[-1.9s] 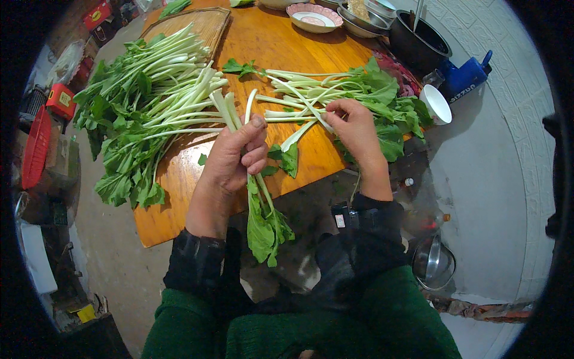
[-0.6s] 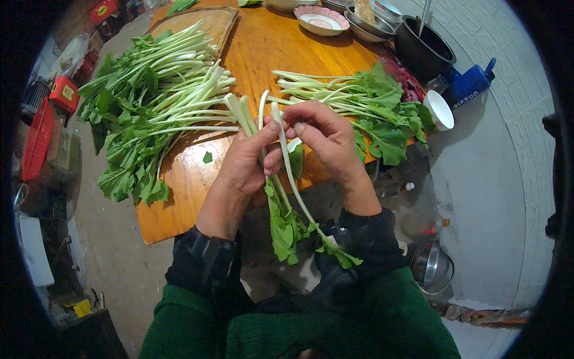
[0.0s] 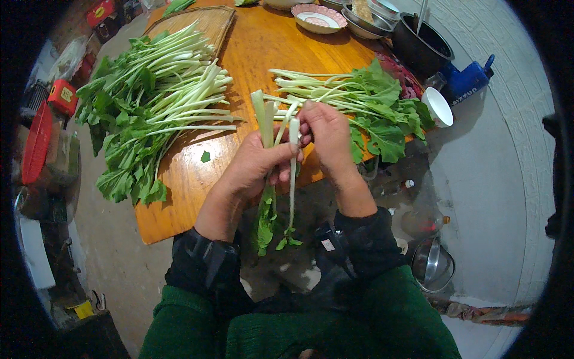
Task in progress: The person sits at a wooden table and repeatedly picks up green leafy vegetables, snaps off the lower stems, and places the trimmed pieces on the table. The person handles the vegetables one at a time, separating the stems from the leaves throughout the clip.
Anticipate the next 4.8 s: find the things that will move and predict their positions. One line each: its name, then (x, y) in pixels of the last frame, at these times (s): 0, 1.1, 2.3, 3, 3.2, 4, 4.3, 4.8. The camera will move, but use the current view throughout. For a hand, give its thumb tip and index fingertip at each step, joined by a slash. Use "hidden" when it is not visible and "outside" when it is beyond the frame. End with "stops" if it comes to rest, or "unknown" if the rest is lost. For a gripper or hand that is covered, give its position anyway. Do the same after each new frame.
bunch of leafy green stalks: (268, 171) (216, 153) (233, 160) (255, 165) (257, 165) (258, 168) (263, 173) (252, 172)
leafy green stalk: (292, 184) (269, 95) (239, 167) (271, 173) (271, 173) hidden hidden hidden
leafy green stalk: hidden hidden (323, 111) (313, 106) (315, 107) (384, 78) (304, 143) (268, 132)
left hand: (298, 142)/(294, 142) (172, 102)/(181, 94) (205, 101)/(217, 100) (258, 118)/(258, 124) (259, 115)/(260, 128) (258, 116)/(272, 123) (284, 132)/(294, 131) (251, 111)/(251, 114)
right hand: (305, 105)/(297, 121) (354, 99)/(353, 106) (344, 111)/(339, 96) (330, 109)/(319, 101) (330, 108)/(326, 102) (417, 79)/(409, 71) (323, 97)/(318, 97) (285, 130)/(282, 126)

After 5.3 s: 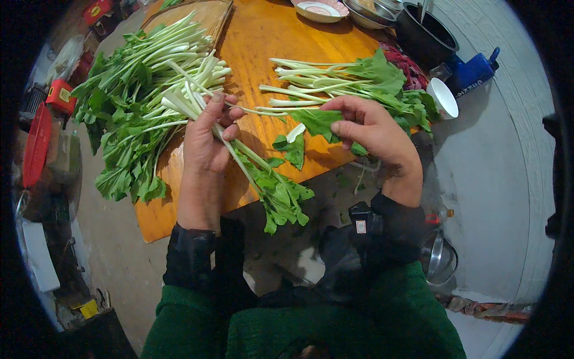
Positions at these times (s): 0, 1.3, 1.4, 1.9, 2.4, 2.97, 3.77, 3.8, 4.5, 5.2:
bunch of leafy green stalks: (239, 154) (244, 157) (248, 154) (251, 158) (256, 160) (250, 153) (226, 148) (228, 147) (232, 151) (249, 161)
leafy green stalk: (260, 112) (252, 161) hidden hidden hidden hidden hidden hidden hidden hidden
leafy green stalk: hidden hidden hidden (333, 94) (359, 74) (277, 101) (278, 91) (280, 90) (290, 86) (299, 136)
left hand: (216, 96)/(217, 98) (232, 102)/(234, 104) (239, 104)/(239, 108) (254, 108)/(251, 114) (256, 107)/(256, 116) (234, 99)/(245, 95) (160, 99)/(174, 94) (160, 99)/(175, 94) (180, 97)/(197, 95) (185, 98)/(205, 102)
right hand: (333, 128)/(324, 114) (344, 96)/(339, 78) (342, 95)/(338, 78) (339, 97)/(340, 87) (349, 72)/(349, 65) (307, 108)/(300, 102) (360, 107)/(358, 105) (364, 101)/(362, 100) (387, 84)/(383, 84) (434, 109)/(430, 103)

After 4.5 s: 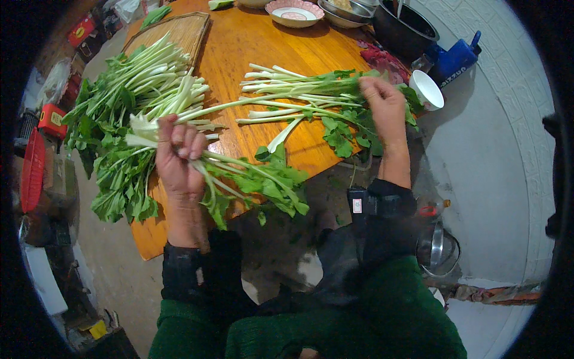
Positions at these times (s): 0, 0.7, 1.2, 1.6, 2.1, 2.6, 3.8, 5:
bunch of leafy green stalks: (215, 167) (231, 175) (238, 175) (246, 182) (256, 183) (241, 168) (236, 171) (244, 179)
leafy green stalk: (265, 98) (278, 145) (288, 179) (285, 195) (289, 194) (289, 181) (300, 181) (284, 195)
leafy green stalk: hidden (324, 111) (324, 111) (321, 109) (310, 108) (283, 137) (244, 170) (244, 174)
left hand: (161, 120)/(176, 116) (165, 121)/(183, 123) (204, 116)/(218, 135) (222, 120)/(234, 133) (249, 124)/(259, 123) (216, 119)/(223, 115) (191, 118)/(205, 113) (233, 126)/(244, 117)
right hand: (365, 83)/(361, 83) (416, 102)/(411, 96) (354, 107)/(352, 103) (336, 112)/(337, 108) (320, 116)/(322, 112) (319, 155)/(308, 141) (399, 105)/(401, 106) (365, 93)/(367, 88)

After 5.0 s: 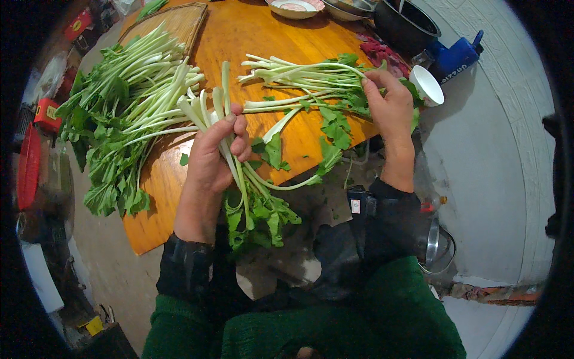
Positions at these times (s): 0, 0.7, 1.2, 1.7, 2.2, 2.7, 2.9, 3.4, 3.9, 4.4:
bunch of leafy green stalks: (239, 171) (241, 169) (246, 180) (251, 189) (224, 162) (214, 157) (213, 156) (213, 163) (233, 170) (240, 170)
leafy green stalk: (359, 72) (279, 146) (252, 180) (266, 187) (266, 127) (273, 92) (249, 111) (215, 179) hidden hidden
leafy green stalk: hidden hidden hidden hidden hidden hidden hidden (306, 102) (309, 99) (272, 102)
left hand: (227, 116)/(239, 107) (227, 109)/(248, 110) (257, 135)/(265, 132) (278, 147)/(278, 142) (187, 107)/(198, 100) (162, 108)/(172, 101) (159, 111)/(167, 105) (181, 107)/(192, 97) (219, 110)/(226, 118) (227, 110)/(240, 107)
right hand: (365, 85)/(367, 80) (298, 164)/(298, 155) (306, 99)/(305, 77) (332, 81)/(324, 87) (307, 151)/(292, 138) (345, 92)/(340, 103) (377, 74)/(372, 86) (344, 125)/(334, 118) (334, 102)/(333, 97) (297, 116)/(294, 120)

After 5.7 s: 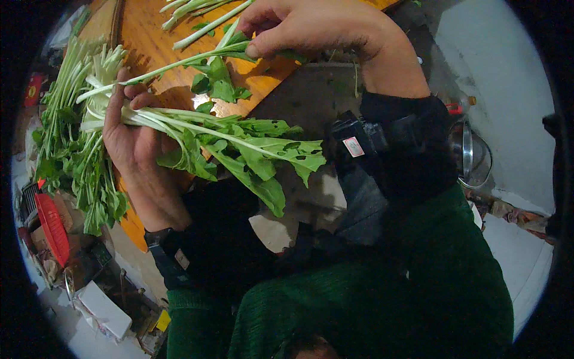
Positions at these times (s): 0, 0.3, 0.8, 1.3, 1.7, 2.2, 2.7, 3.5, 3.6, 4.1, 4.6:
bunch of leafy green stalks: (197, 135) (194, 131) (196, 117) (176, 137) (179, 136) (237, 138) hidden (59, 149) stops
leafy green stalk: (193, 59) (181, 57) (162, 33) (188, 93) hidden hidden hidden hidden hidden hidden hidden
left hand: (115, 93)/(126, 71) (106, 98)/(115, 78) (112, 95)/(118, 79) (97, 99)/(107, 96) (124, 90)/(147, 71) (222, 88)/(246, 78) unknown
right hand: (256, 52)/(260, 60) (264, 23)/(268, 34) outside outside outside outside outside outside outside outside outside

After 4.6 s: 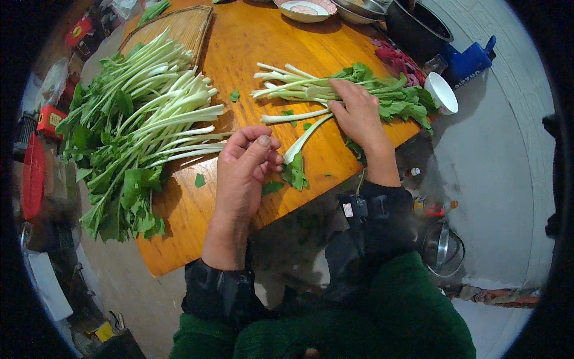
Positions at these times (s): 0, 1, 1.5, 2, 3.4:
leafy green stalk: (336, 87) (345, 63) (365, 60) (389, 43) (320, 165)
left hand: (265, 138)/(267, 132) (286, 145)/(287, 134) (281, 142)/(285, 131) (274, 142)/(275, 120) (318, 169)/(325, 179)
right hand: (333, 103)/(334, 81) (366, 79)/(365, 64) (399, 75)/(398, 55) (457, 90)/(462, 71) (334, 94)/(318, 100)

